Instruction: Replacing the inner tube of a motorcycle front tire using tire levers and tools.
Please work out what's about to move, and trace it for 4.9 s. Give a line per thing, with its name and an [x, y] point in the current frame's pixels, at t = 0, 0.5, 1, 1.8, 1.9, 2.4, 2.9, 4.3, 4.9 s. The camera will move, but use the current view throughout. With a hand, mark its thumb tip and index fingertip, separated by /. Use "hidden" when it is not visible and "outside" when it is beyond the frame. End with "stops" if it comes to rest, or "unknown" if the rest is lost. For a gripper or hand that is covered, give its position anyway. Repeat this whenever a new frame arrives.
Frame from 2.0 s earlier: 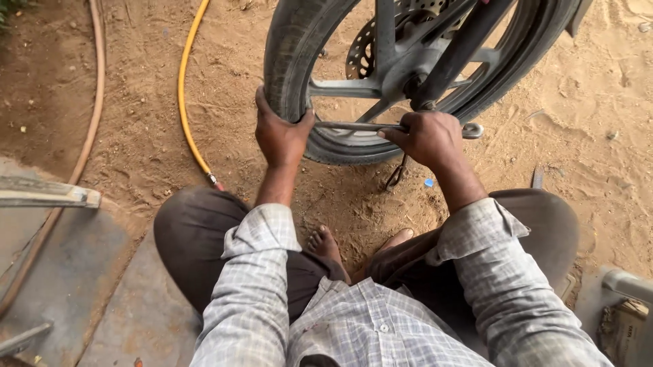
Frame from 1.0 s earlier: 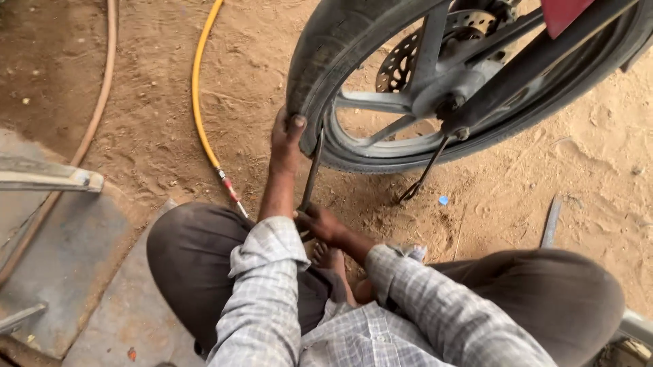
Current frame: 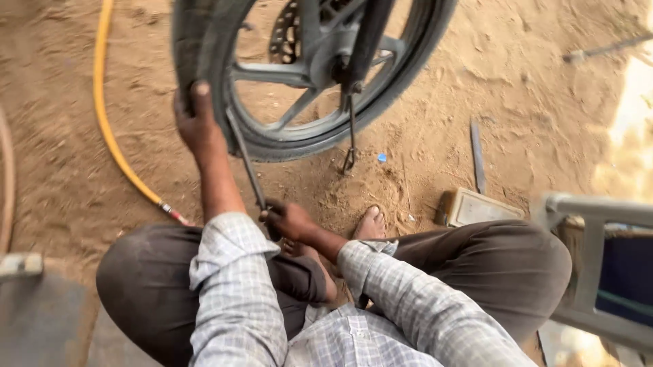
metal tire lever with ring end: [251, 175] [258, 175] [264, 176] [245, 167] [228, 152] [217, 142] [219, 144] [341, 78] [311, 83]
motorcycle front wheel with tire: [324, 51] [356, 68] [345, 56] [331, 40] [321, 34] [332, 40] [328, 48] [317, 40] [315, 35]
left hand: [201, 87]/[188, 82] [234, 77]/[223, 99] [230, 79]/[220, 98] [241, 101]/[219, 84] [236, 87]/[214, 73] [249, 78]/[204, 31] [242, 85]/[218, 36] [246, 74]/[222, 26] [252, 78]/[221, 20]
right hand: [262, 213]/[261, 204] [256, 218]/[257, 217] [265, 214]/[270, 210] [234, 207]/[234, 205] [214, 209]/[217, 197] [187, 193]/[180, 184] [182, 201]/[196, 179] [315, 103]/[338, 81] [302, 102]/[329, 77]

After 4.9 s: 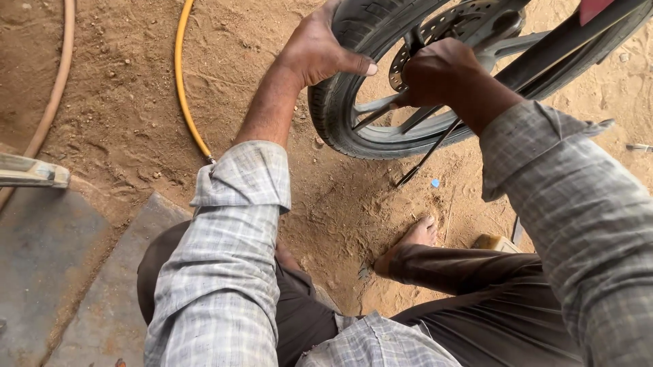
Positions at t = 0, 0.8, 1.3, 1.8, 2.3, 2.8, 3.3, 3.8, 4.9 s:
metal tire lever with ring end: [413, 94] [350, 203] [335, 190] [311, 195] [303, 172] [315, 176] [319, 171] [421, 163] [421, 164]
motorcycle front wheel with tire: [459, 51] [449, 71] [452, 67] [460, 70] [468, 78] [473, 59] [463, 72] [468, 69] [459, 80]
left hand: [373, 73]/outside [378, 68]/outside [376, 67]/outside [342, 71]/[317, 76] [381, 45]/[316, 33] [354, 66]/[317, 35] [352, 69]/[327, 54] [358, 79]/[323, 58] [359, 80]/[336, 55]
right hand: [397, 110]/[433, 93] [340, 198]/[338, 209] [321, 196]/[321, 202] [295, 204]/[297, 210] [280, 210]/[278, 198] [296, 199]/[297, 196] [319, 181]/[318, 187] [413, 169]/[426, 166] [403, 161]/[419, 170]

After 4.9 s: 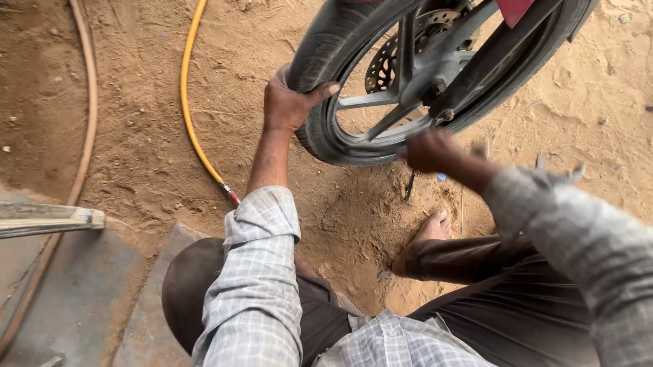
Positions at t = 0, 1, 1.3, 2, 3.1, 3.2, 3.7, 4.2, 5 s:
metal tire lever with ring end: [418, 155] [347, 205] [346, 206] [362, 202] [328, 218] [345, 210] [422, 166] [421, 131] [337, 206]
motorcycle front wheel with tire: [428, 71] [424, 76] [428, 73] [414, 81] [415, 83] [423, 78] [422, 84] [422, 83] [415, 85]
left hand: [336, 90]/[315, 71] [339, 95]/[306, 71] [339, 92]/[300, 70] [332, 94]/[296, 74] [333, 93]/[296, 72] [335, 92]/[300, 71] [335, 94]/[308, 76] stops
right hand: [401, 155]/[418, 161] [334, 219]/[338, 228] [334, 212]/[337, 218] [354, 217]/[359, 219] [320, 233]/[324, 236] [341, 228]/[342, 230] [431, 170]/[427, 169] [438, 136]/[443, 140] [320, 213]/[317, 239]

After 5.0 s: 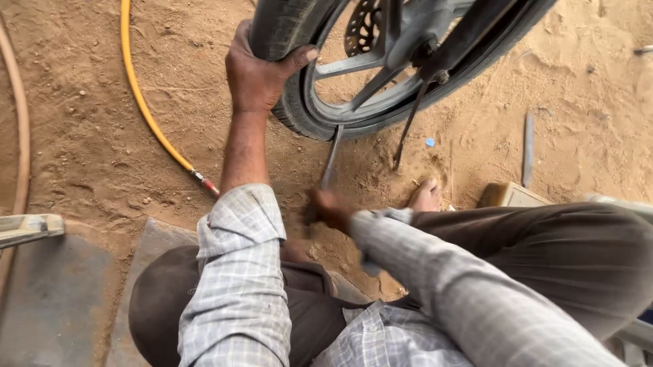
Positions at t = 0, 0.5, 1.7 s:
metal tire lever with ring end: [324, 180] [347, 185] [383, 168]
motorcycle front wheel with tire: [410, 36] [415, 35] [421, 20]
left hand: [312, 55]/[276, 29] [314, 57]/[263, 37] [299, 70]/[259, 60]
right hand: [307, 186]/[306, 213] [334, 193]/[337, 206] unknown

